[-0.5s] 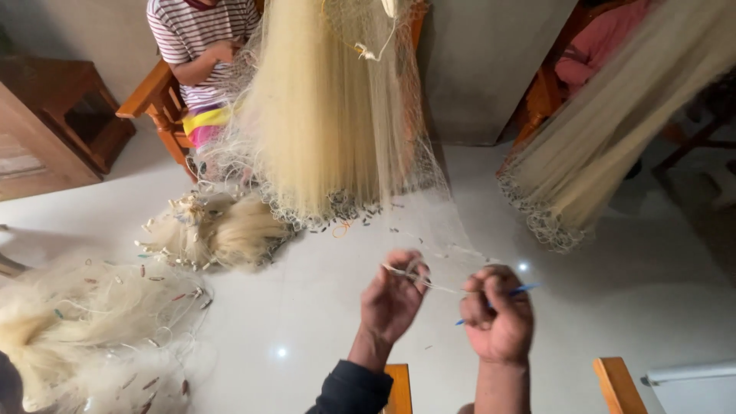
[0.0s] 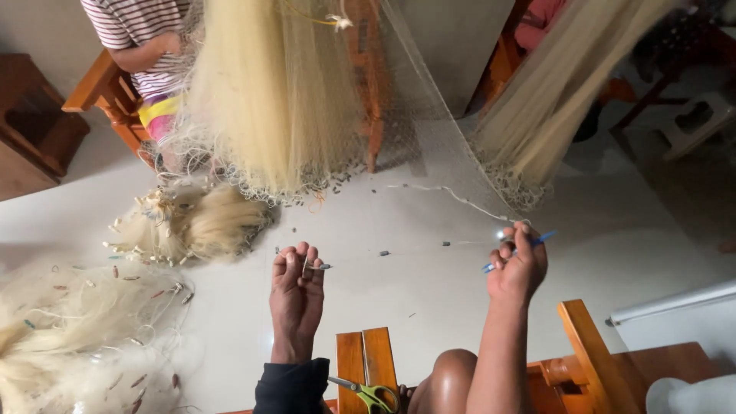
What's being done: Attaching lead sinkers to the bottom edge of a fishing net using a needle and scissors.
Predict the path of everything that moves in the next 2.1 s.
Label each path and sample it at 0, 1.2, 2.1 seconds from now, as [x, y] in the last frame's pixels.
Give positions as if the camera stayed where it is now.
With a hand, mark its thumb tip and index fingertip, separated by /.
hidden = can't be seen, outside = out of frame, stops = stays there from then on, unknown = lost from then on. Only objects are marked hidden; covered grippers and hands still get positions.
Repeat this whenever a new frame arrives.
cream fishing net with sinker line: [322, 109] [335, 137] [344, 142]
left hand: [289, 254]/[291, 249] [346, 269]/[317, 267] [334, 265]/[329, 258]

